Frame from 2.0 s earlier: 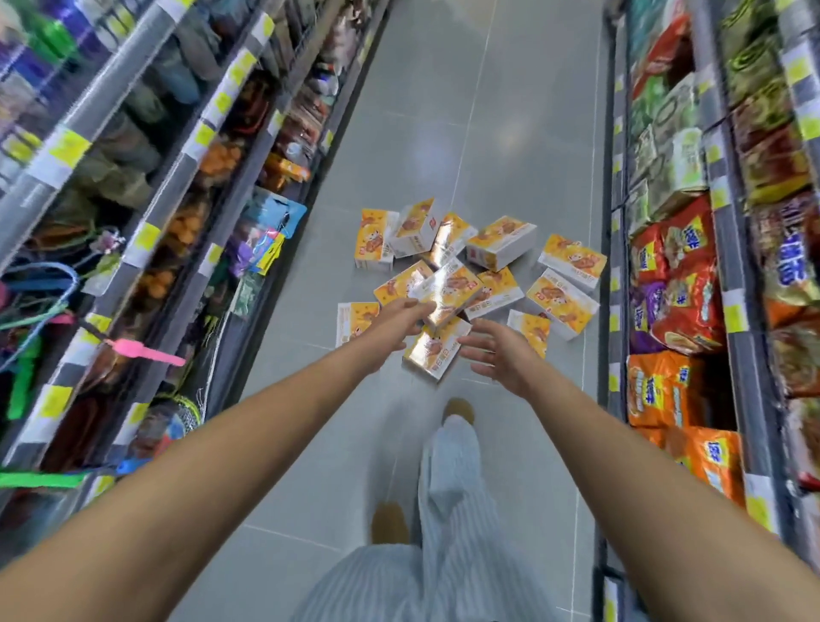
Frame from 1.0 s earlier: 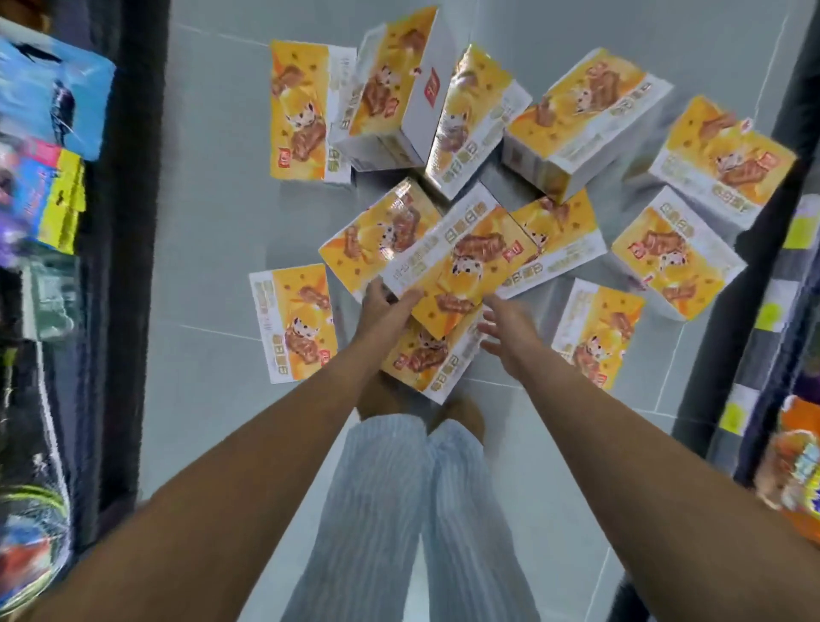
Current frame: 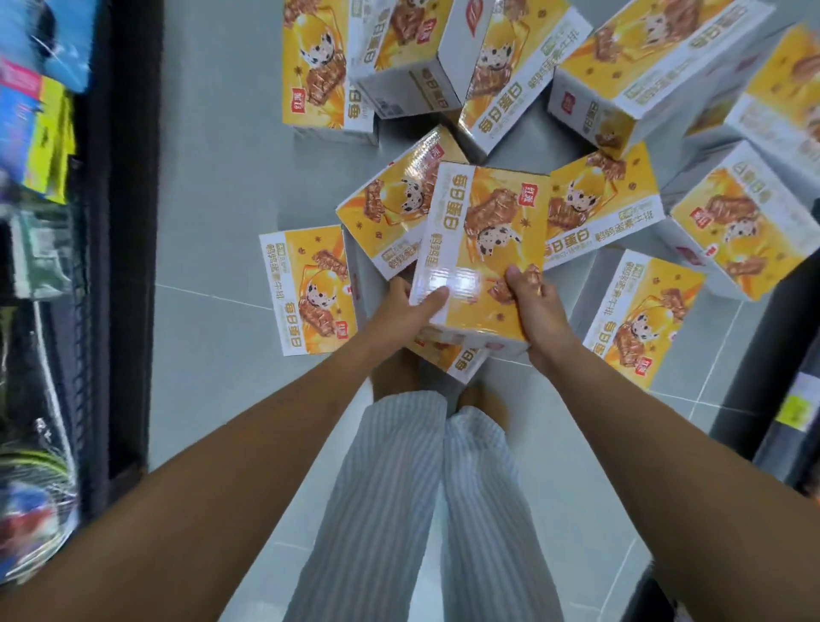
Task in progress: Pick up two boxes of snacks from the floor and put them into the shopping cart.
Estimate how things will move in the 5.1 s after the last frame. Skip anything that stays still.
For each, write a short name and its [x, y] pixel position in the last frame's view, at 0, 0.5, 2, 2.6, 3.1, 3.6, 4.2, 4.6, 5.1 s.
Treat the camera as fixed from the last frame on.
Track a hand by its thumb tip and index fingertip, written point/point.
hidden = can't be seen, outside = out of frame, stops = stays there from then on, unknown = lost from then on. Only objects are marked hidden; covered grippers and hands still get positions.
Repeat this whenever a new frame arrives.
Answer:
yellow and white snack box: [483, 254] [383, 363] outside outside outside outside outside outside outside
left hand: [445, 288]/[421, 283] [299, 437]/[305, 392] unknown
right hand: [508, 267]/[516, 275] [422, 403]/[447, 348] unknown

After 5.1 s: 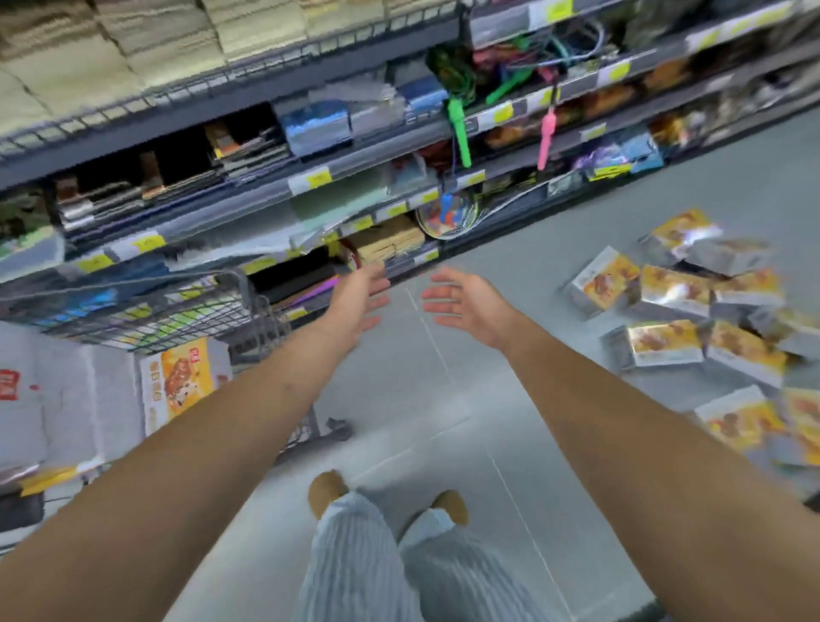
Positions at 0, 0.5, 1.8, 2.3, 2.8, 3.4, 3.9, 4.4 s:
yellow and white snack box: hidden [664, 346] [664, 346] [664, 346] [665, 350] [678, 336] [708, 313] [663, 284]
left hand: [384, 266]/[390, 270] [595, 224]/[593, 235] outside/[816, 281] [727, 318]/[708, 313] [662, 332]/[642, 327] [683, 320]/[664, 319] [713, 292]/[688, 296] [674, 257]/[645, 277]
right hand: [438, 268]/[428, 281] [629, 254]/[620, 261] outside [731, 343]/[729, 345] [655, 356]/[649, 360] [692, 345]/[676, 355] [735, 321]/[714, 336] [695, 292]/[681, 305]

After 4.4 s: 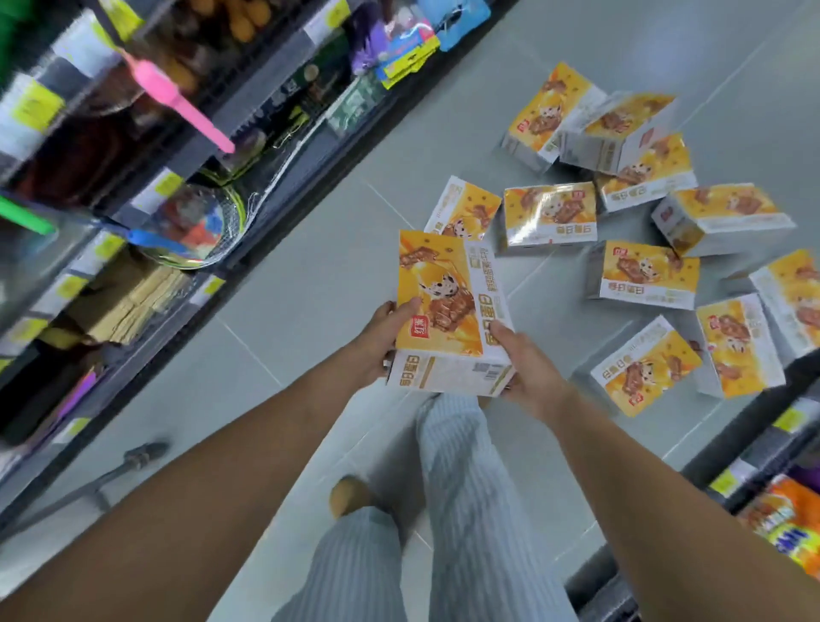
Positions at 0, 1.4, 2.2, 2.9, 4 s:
yellow and white snack box: [448, 312] outside outside outside outside
left hand: [424, 297]/[417, 313] outside outside outside outside
right hand: [487, 327]/[480, 339] outside outside outside outside

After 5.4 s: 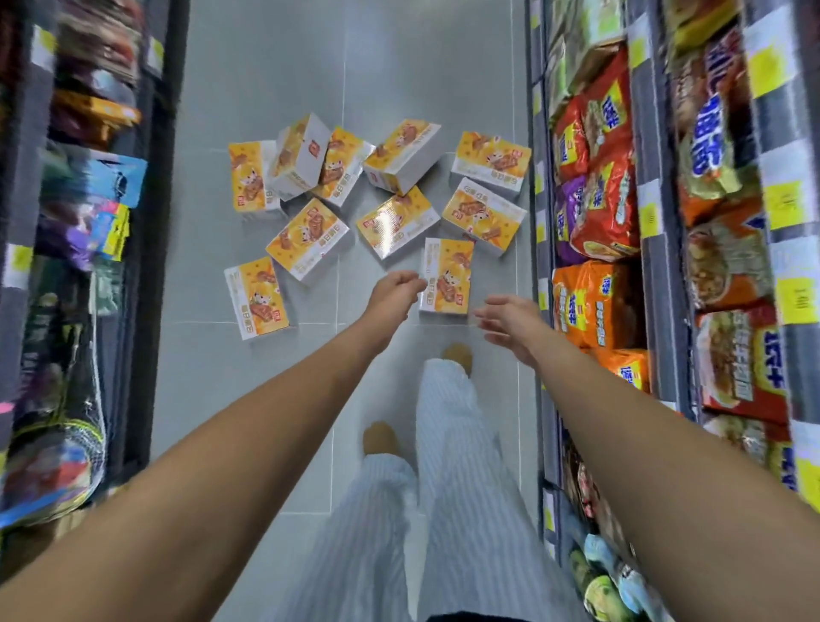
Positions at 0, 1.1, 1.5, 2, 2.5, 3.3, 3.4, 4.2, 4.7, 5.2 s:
yellow and white snack box: [446, 276] [448, 268] [448, 271] [440, 259] [415, 233] [179, 513] [130, 609] outside outside outside
left hand: [423, 277]/[422, 273] [443, 269]/[432, 270] [438, 274]/[428, 277] [423, 255]/[417, 262] [393, 228]/[373, 242] [137, 548]/[153, 529] outside outside outside outside
right hand: [479, 314]/[482, 298] [451, 274]/[466, 275] [449, 279]/[457, 281] [454, 254]/[462, 263] [432, 222]/[445, 231] [185, 459]/[228, 467] [130, 548]/[182, 535] outside outside outside

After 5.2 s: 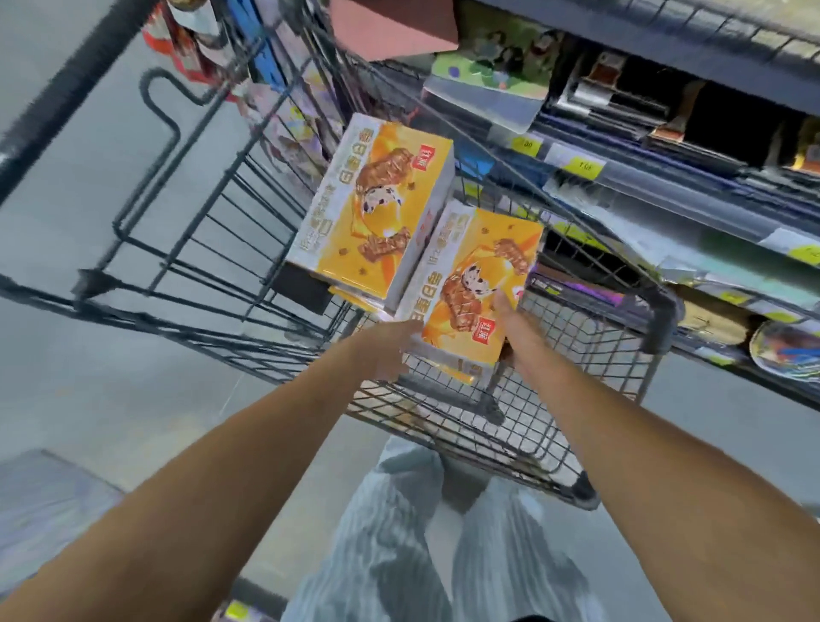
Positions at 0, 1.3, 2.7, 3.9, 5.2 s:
yellow and white snack box: [470, 282] [419, 254] stops
left hand: [419, 342]/[413, 324] [750, 456]/[743, 465] outside outside outside
right hand: [489, 282]/[490, 317] outside/[806, 476] outside outside outside

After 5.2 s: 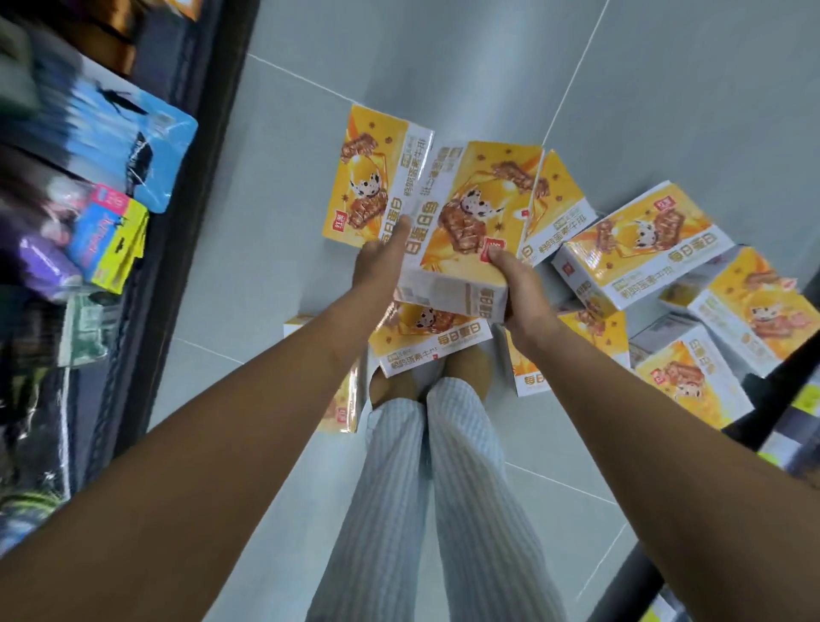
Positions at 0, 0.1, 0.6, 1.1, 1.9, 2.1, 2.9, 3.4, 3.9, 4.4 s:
yellow and white snack box: [471, 227] [468, 239] [473, 362] outside outside outside outside outside outside outside
left hand: [407, 216]/[396, 244] [406, 221]/[408, 262] [336, 402]/[400, 409] outside outside outside outside outside outside outside
right hand: [483, 245]/[479, 260] [496, 267]/[484, 281] [629, 540]/[560, 539] unknown

